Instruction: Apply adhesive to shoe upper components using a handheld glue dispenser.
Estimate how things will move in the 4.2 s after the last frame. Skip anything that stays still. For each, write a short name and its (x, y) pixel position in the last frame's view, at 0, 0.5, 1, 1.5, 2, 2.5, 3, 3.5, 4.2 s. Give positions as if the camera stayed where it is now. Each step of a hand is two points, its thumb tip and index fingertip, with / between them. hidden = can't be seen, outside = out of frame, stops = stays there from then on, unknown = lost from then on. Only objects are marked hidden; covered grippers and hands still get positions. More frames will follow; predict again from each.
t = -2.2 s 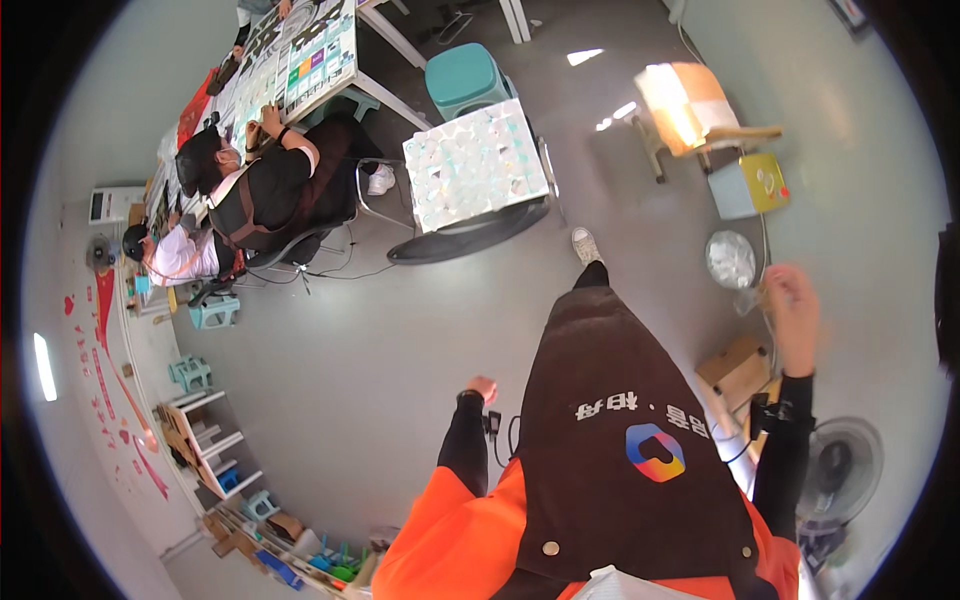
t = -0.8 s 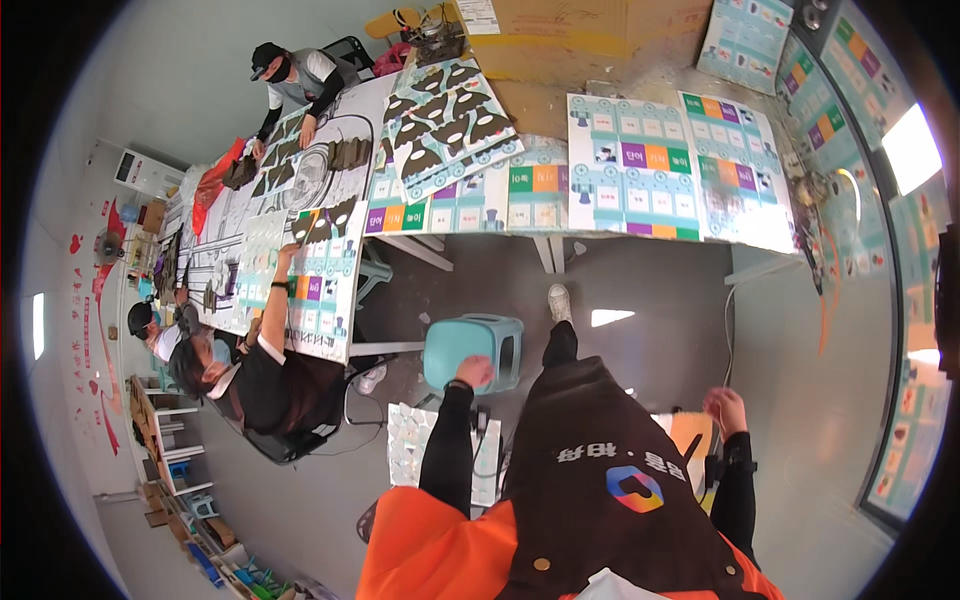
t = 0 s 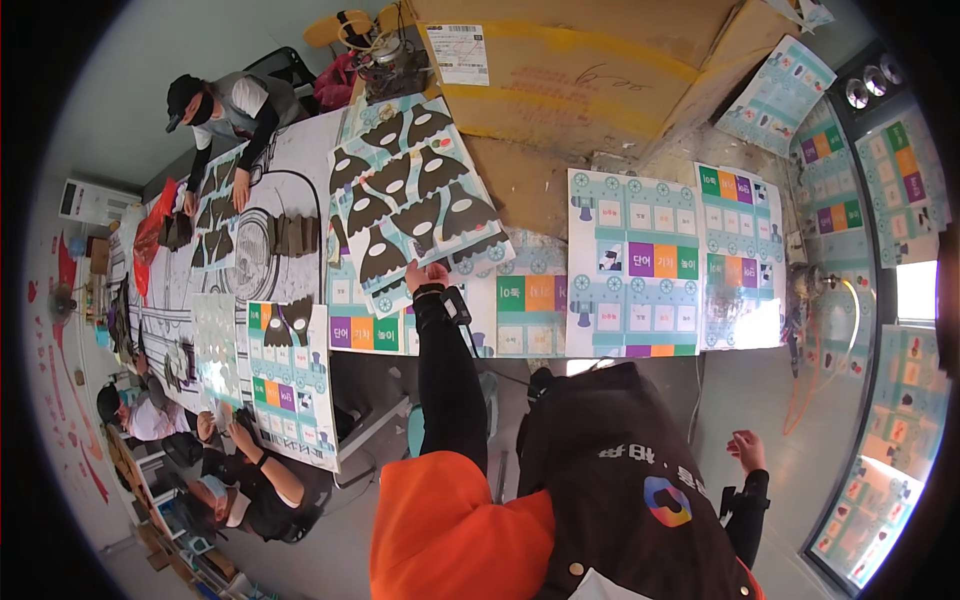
printed backing sheet with dark shoe pieces: (420, 213) (416, 219) (508, 284) (676, 285) (705, 265) stops
glue spray gun with hose: (795, 318) (795, 318) (795, 318) (795, 318) (782, 327) (786, 326) (794, 333) (790, 339) (798, 331)
dark scalloped shoe upper piece: (370, 208) (361, 213) (415, 233) (621, 281) (657, 260) (688, 266) stops
dark scalloped shoe upper piece: (417, 217) (411, 224) (487, 268) (680, 274) (715, 251) stops
dark scalloped shoe upper piece: (465, 211) (459, 214) (550, 272) (713, 289) (742, 266) stops
left hand: (412, 260)/(422, 263) (412, 266)/(414, 262) (499, 380)/(500, 375) (652, 367)/(651, 364) (695, 349)/(694, 352) (712, 378)/(706, 374) unknown
right hand: (736, 435)/(733, 435) (736, 438)/(732, 440) (746, 367)/(743, 369) (762, 357)/(760, 350) (778, 340)/(787, 322) (779, 339)/(785, 328) (777, 356)/(789, 346) (768, 369)/(778, 359) (779, 356)/(783, 351)

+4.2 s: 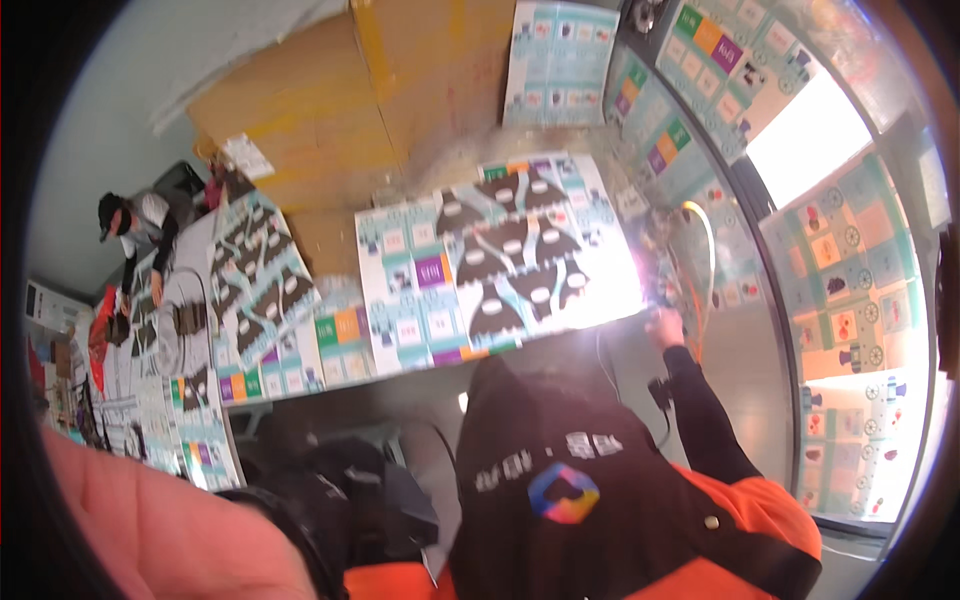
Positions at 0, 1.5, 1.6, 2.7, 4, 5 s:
glue spray gun with hose: (662, 291) (616, 283) (613, 283) (606, 283) (612, 288) (566, 306)
left hand: (194, 588)/(90, 414) (550, 336)/(564, 317) (549, 337)/(564, 319) (548, 340)/(565, 321) (550, 341)/(562, 320) (515, 331)/(522, 312)
right hand: (652, 325)/(656, 319) (622, 310)/(615, 304) (619, 312)/(613, 306) (608, 308)/(605, 302) (616, 311)/(610, 305) (577, 328)/(573, 318)

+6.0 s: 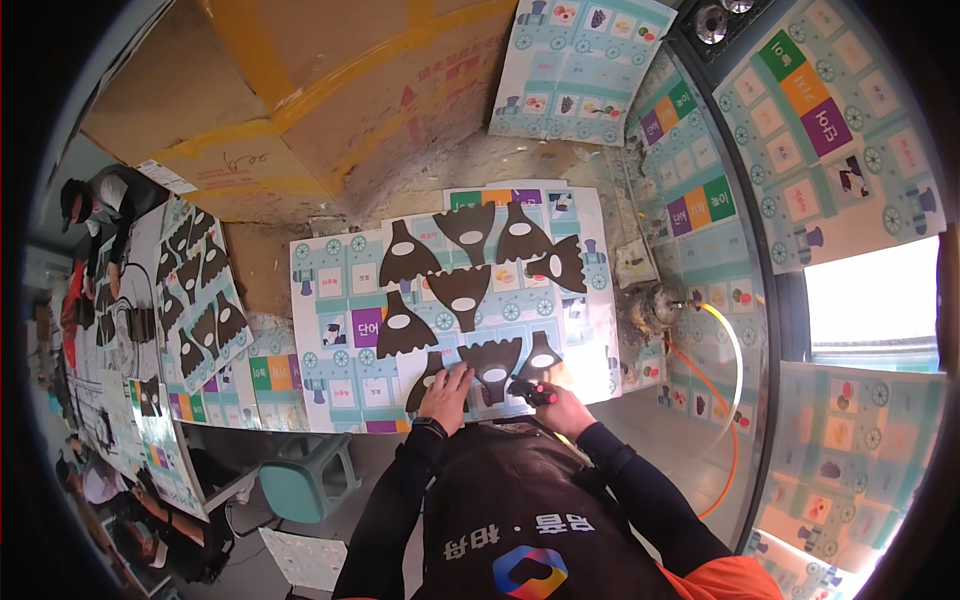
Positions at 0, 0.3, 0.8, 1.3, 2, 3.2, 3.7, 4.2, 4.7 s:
glue spray gun with hose: (530, 391) (531, 388) (526, 391) (478, 390) (473, 393) (514, 354) (501, 355) (511, 354) (494, 357)
left hand: (457, 397)/(470, 373) (457, 401)/(471, 372) (453, 401)/(463, 373) (410, 421)/(419, 402) (408, 423)/(421, 403) (187, 559)/(165, 592) outside outside outside
right hand: (541, 405)/(536, 387) (541, 401)/(532, 387) (540, 410)/(530, 395) (482, 414)/(482, 392) (475, 417)/(476, 401) (496, 356)/(488, 343) (505, 356)/(498, 350) (521, 361)/(518, 371) (516, 371)/(507, 370)

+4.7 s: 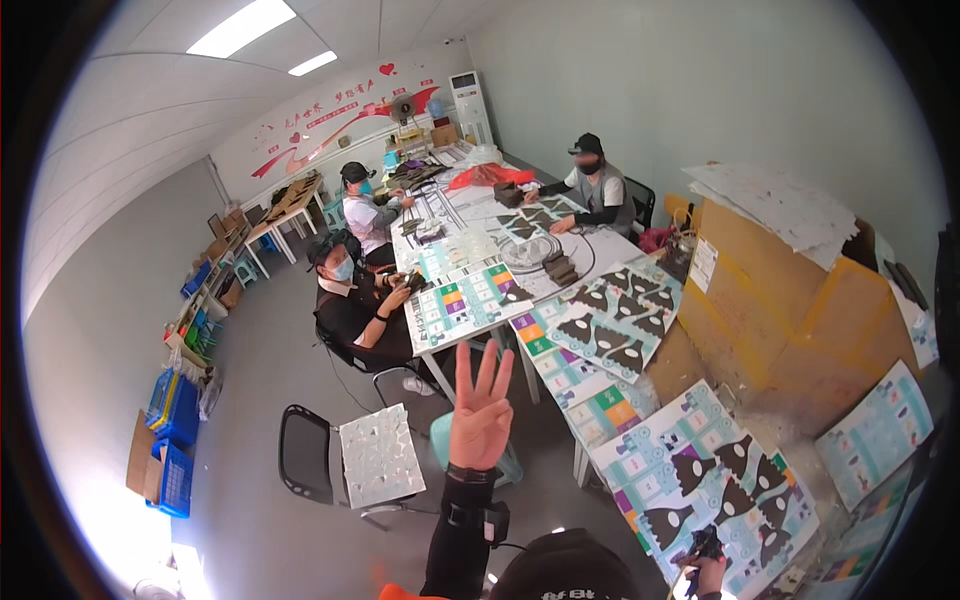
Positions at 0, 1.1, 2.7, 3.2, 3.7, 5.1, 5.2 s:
glue spray gun with hose: (705, 546) (710, 551) (702, 559) (685, 574) (680, 560) (704, 543) (704, 543)
left hand: (511, 405)/(473, 336) (364, 405)/(351, 369) (437, 422)/(441, 421) (582, 536)/(579, 536) (624, 526)/(637, 523) (662, 479)/(668, 460) (666, 488)/(665, 475)
right hand: (701, 565)/(697, 560) (701, 563)/(696, 561) (689, 574)/(689, 569) (672, 589)/(676, 581) (668, 565)/(677, 560) (693, 548)/(696, 546) (693, 548)/(697, 544)

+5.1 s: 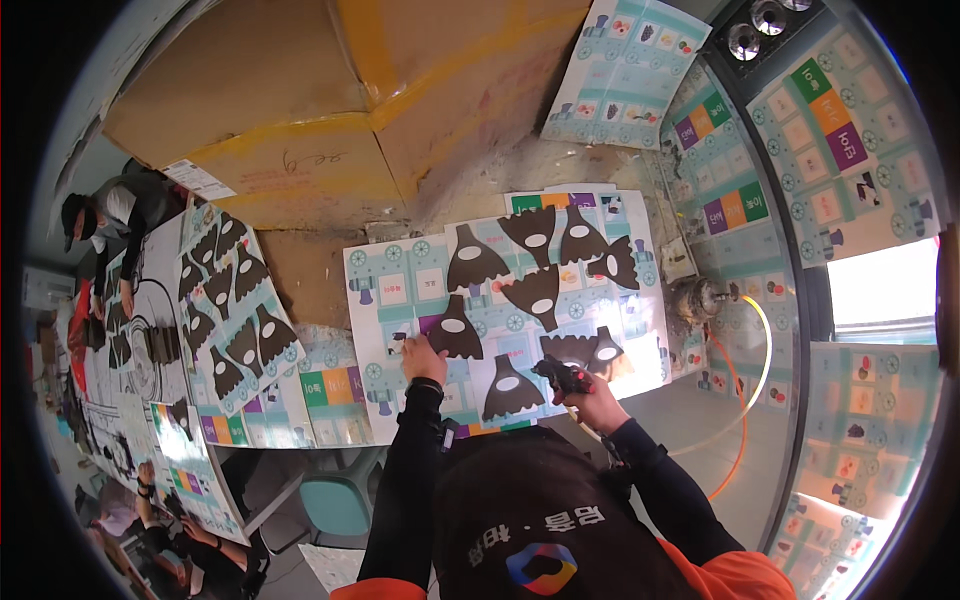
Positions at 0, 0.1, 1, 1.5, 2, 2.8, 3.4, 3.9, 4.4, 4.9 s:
glue spray gun with hose: (562, 376) (562, 376) (506, 333) (517, 333) (505, 342) (610, 314) (579, 318) (584, 313) stops
dark scalloped shoe upper piece: (453, 331) (465, 331) (481, 333) (482, 333) (482, 334) stops
left hand: (444, 353)/(423, 336) (459, 353)/(440, 345) (470, 381)/(473, 357) (467, 381)/(472, 358) (465, 382)/(471, 358) (524, 353)/(527, 326) (524, 337)/(527, 308) stops
right hand: (561, 397)/(559, 386) (561, 395)/(558, 383) (509, 352)/(508, 339) (517, 352)/(515, 336) (513, 360)/(509, 345) (605, 339)/(602, 326) (591, 333)/(585, 327) (593, 328)/(586, 320) (599, 336)/(590, 326) (597, 333)/(591, 316)

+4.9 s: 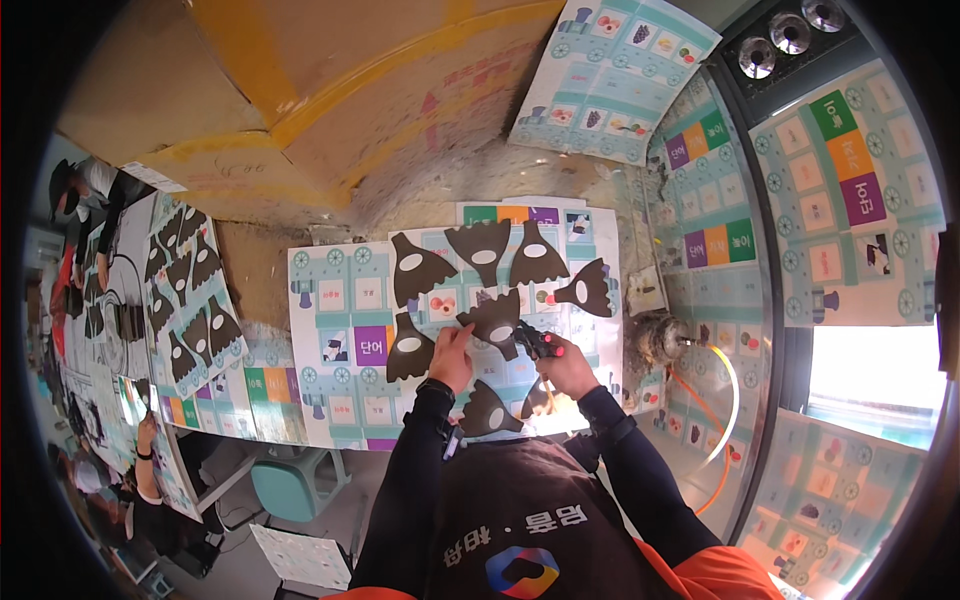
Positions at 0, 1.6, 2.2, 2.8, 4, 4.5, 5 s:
glue spray gun with hose: (537, 342) (624, 347) (588, 321) (588, 323) (588, 326) (597, 268) (566, 255)
dark scalloped shoe upper piece: (588, 289) (556, 323) stops
left hand: (462, 354)/(472, 325) (530, 302)/(531, 294) (527, 366)/(537, 346) (529, 370)/(538, 345) (528, 373)/(538, 345) (509, 305)/(512, 275) (510, 306)/(513, 275)
right hand: (543, 363)/(541, 342) (624, 372)/(618, 354) (587, 343)/(583, 329) (589, 345)/(584, 335) (592, 347)/(587, 337) (593, 295)/(588, 281) (572, 272)/(565, 264)

